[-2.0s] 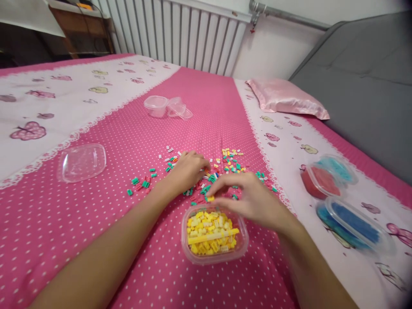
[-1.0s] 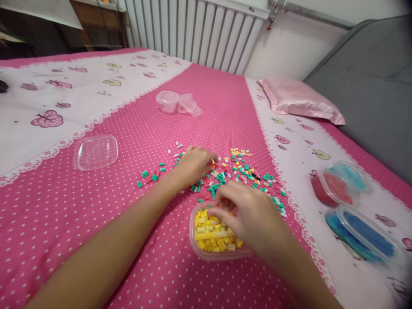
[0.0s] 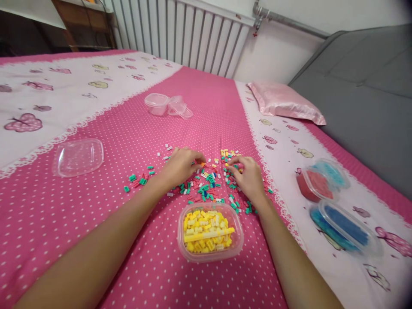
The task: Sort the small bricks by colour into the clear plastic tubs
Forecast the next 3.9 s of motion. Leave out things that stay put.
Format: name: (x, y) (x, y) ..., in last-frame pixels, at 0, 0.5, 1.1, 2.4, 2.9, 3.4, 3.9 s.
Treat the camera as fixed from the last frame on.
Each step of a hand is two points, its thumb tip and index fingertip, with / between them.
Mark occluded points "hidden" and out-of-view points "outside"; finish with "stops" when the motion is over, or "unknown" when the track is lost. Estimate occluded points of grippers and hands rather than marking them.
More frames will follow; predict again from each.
small yellow brick: (227, 165) (207, 215) hidden hidden hidden hidden hidden
small orange brick: (203, 164) (207, 165) (219, 171) (198, 215) stops
left hand: (200, 165)/(204, 164) (204, 166)/(207, 166) (218, 173)/(218, 172) (210, 178)/(213, 180) (200, 206)/(210, 203) (166, 142)/(169, 141) (169, 146)/(171, 146)
right hand: (228, 166)/(229, 165) (208, 216)/(207, 215) (218, 171)/(218, 177) (214, 197)/(207, 198) (238, 168)/(234, 170) (230, 168)/(223, 162) (229, 168)/(227, 165)

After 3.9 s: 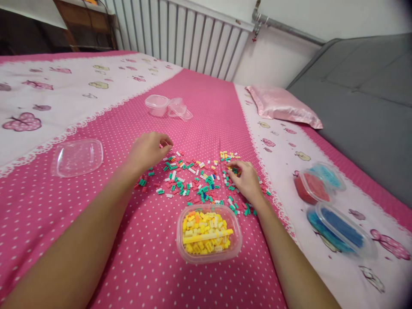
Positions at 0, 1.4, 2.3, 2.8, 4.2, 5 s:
left hand: (169, 147)/(171, 147) (213, 178)/(212, 176) (188, 164)/(190, 163) (184, 161)/(187, 161) (186, 158)/(192, 157) (205, 172)/(209, 173)
right hand: (228, 170)/(226, 167) (214, 177)/(230, 169) (222, 150)/(221, 151) (227, 141)/(227, 139) (225, 149)/(229, 146) (212, 203)/(206, 213)

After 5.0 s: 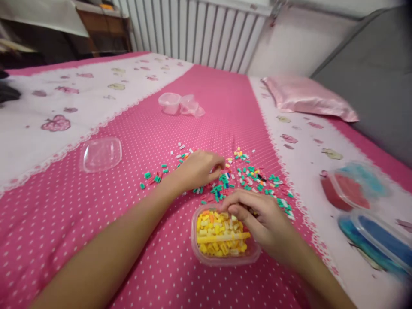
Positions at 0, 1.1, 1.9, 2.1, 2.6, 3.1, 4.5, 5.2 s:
right hand: (229, 201)/(223, 212) (229, 217)/(223, 222) (235, 208)/(231, 217) (234, 214)/(224, 215) (239, 199)/(232, 199) (239, 213)/(218, 198) (250, 201)/(240, 171) (248, 213)/(247, 184)

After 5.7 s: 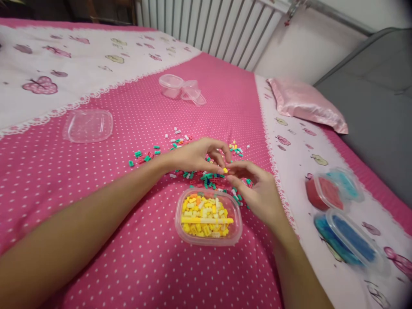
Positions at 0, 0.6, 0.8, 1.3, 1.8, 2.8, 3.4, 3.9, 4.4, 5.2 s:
pale yellow brick: hidden hidden hidden hidden hidden (223, 152) (236, 160) (233, 200) hidden hidden
left hand: (225, 176)/(229, 166) (211, 156)/(215, 157) (213, 158)/(216, 158) (210, 165)/(208, 166) (224, 184)/(225, 183) (215, 162)/(222, 160) (216, 159)/(237, 168) (210, 185)/(233, 209) (224, 172)/(235, 185) (227, 161)/(228, 163)
right hand: (226, 176)/(226, 169) (222, 217)/(213, 203) (231, 184)/(225, 181) (241, 169)/(228, 162) (240, 166)/(233, 159) (238, 167)/(231, 160) (240, 165)/(234, 159) (249, 162)/(246, 150) (279, 160)/(275, 151) (250, 162)/(246, 162)

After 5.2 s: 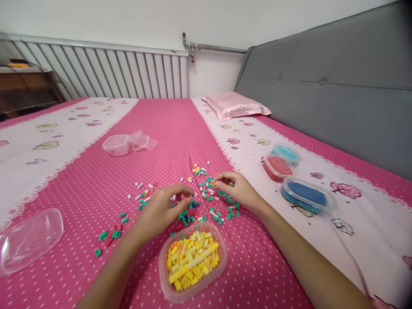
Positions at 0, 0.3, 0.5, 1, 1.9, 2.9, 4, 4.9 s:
small orange brick: (213, 185) (199, 203) (200, 202) (197, 214) (199, 213) (199, 212) (197, 250) (197, 248)
left hand: (193, 198)/(195, 197) (203, 205)/(198, 202) (200, 204)/(198, 204) (200, 214)/(196, 214) (203, 215)/(194, 213) (200, 212)/(194, 213) (149, 199)/(151, 199) (153, 201)/(159, 200)
right hand: (214, 185)/(212, 185) (203, 202)/(200, 202) (200, 205)/(200, 203) (197, 214)/(202, 216) (203, 215)/(201, 213) (201, 211)/(200, 211) (197, 241)/(197, 250) (204, 209)/(196, 215)

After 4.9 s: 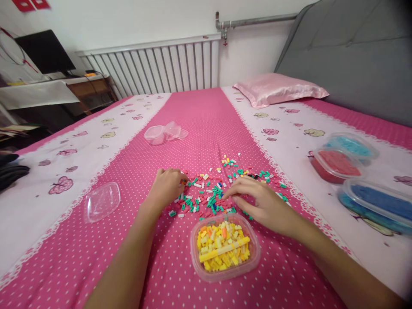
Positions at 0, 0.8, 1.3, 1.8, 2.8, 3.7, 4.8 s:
clear tub of yellow bricks: (225, 247) (225, 247) (225, 247) (204, 255) (201, 260) (207, 262) (209, 261)
small orange brick: hidden (188, 181) (218, 229) hidden hidden hidden hidden
left hand: (183, 184)/(187, 184) (188, 184)/(192, 184) (208, 231)/(217, 226) (198, 297)/(175, 237) (197, 286)/(171, 238) (204, 287)/(180, 239) (207, 290)/(182, 240)
right hand: (232, 197)/(224, 202) (243, 181)/(235, 182) (269, 216)/(243, 204) (224, 275)/(222, 228) (225, 280)/(226, 232) (190, 177)/(191, 170) (196, 205)/(185, 193)

